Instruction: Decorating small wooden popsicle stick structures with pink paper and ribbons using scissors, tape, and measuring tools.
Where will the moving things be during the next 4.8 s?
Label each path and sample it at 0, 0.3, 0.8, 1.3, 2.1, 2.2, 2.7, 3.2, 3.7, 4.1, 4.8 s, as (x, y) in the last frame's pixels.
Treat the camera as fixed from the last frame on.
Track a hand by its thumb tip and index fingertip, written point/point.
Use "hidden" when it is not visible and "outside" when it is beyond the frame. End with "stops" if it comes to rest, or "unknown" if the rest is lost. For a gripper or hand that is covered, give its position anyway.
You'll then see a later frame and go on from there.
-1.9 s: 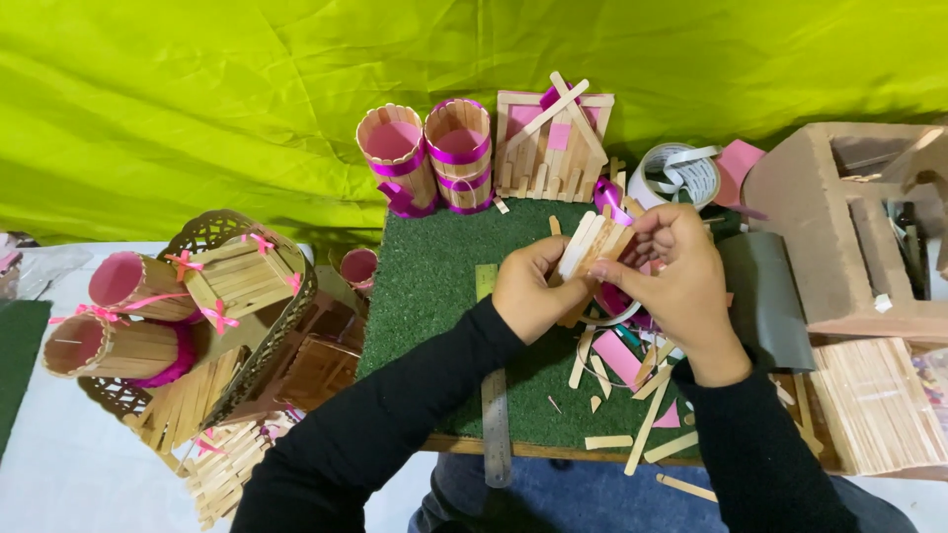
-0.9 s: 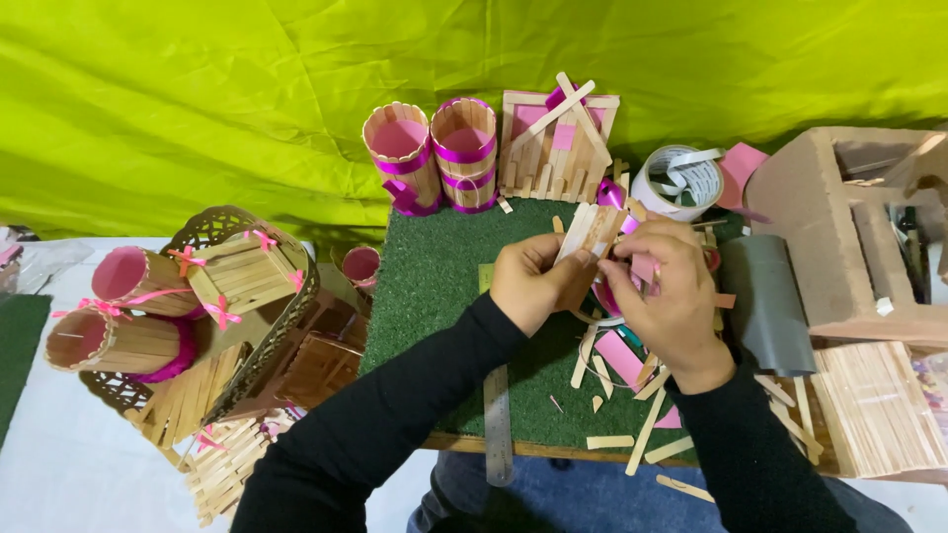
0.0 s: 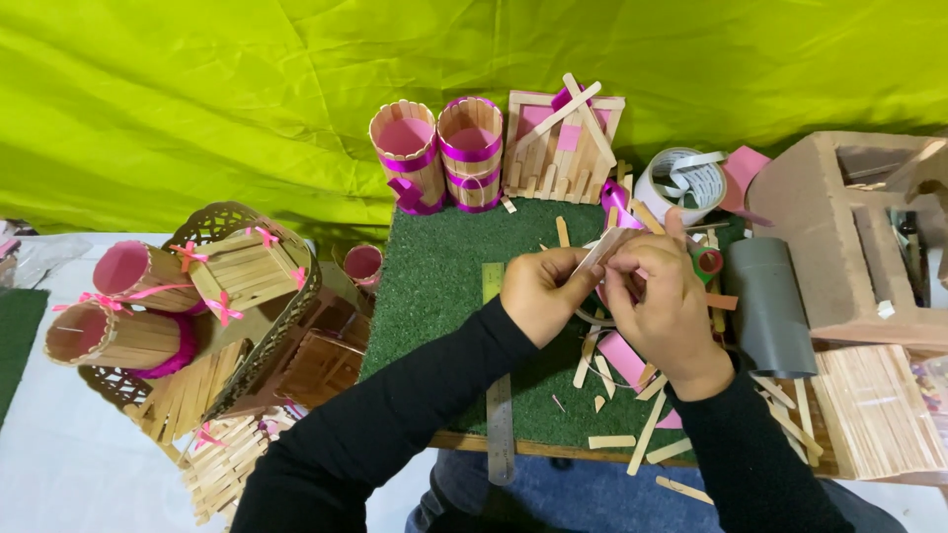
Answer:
right hand: (606, 258)/(622, 260) (611, 258)/(627, 257) (617, 248)/(630, 249) (614, 255)/(639, 269) (615, 264)/(628, 267) (613, 261)/(629, 264) (617, 253)/(626, 260) (617, 256)/(625, 259) (625, 252)/(627, 264) (630, 254)/(626, 270) (619, 253)/(620, 260)

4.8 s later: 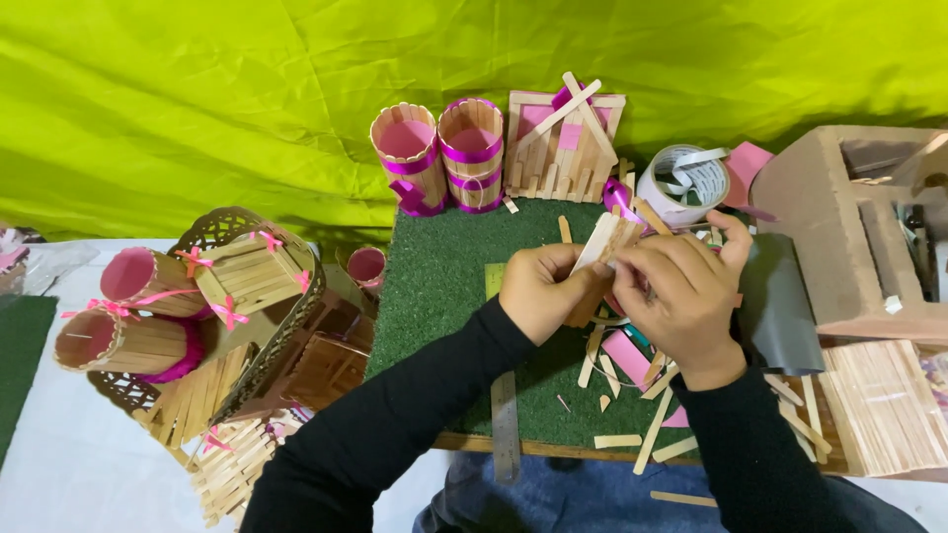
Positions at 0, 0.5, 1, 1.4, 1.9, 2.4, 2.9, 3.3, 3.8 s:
left hand: (599, 269)/(605, 262) (599, 271)/(607, 265) (598, 280)/(607, 270) (602, 272)/(609, 259) (588, 249)/(593, 240) (597, 252)/(594, 216) (599, 287)/(594, 216) (604, 289)/(600, 212) (605, 292)/(610, 217)
right hand: (620, 250)/(621, 258) (619, 250)/(623, 264) (625, 257)/(627, 271) (637, 267)/(634, 280) (631, 279)/(630, 295) (636, 250)/(638, 259) (616, 259)/(653, 281) (617, 264)/(647, 287) (615, 272)/(635, 282)

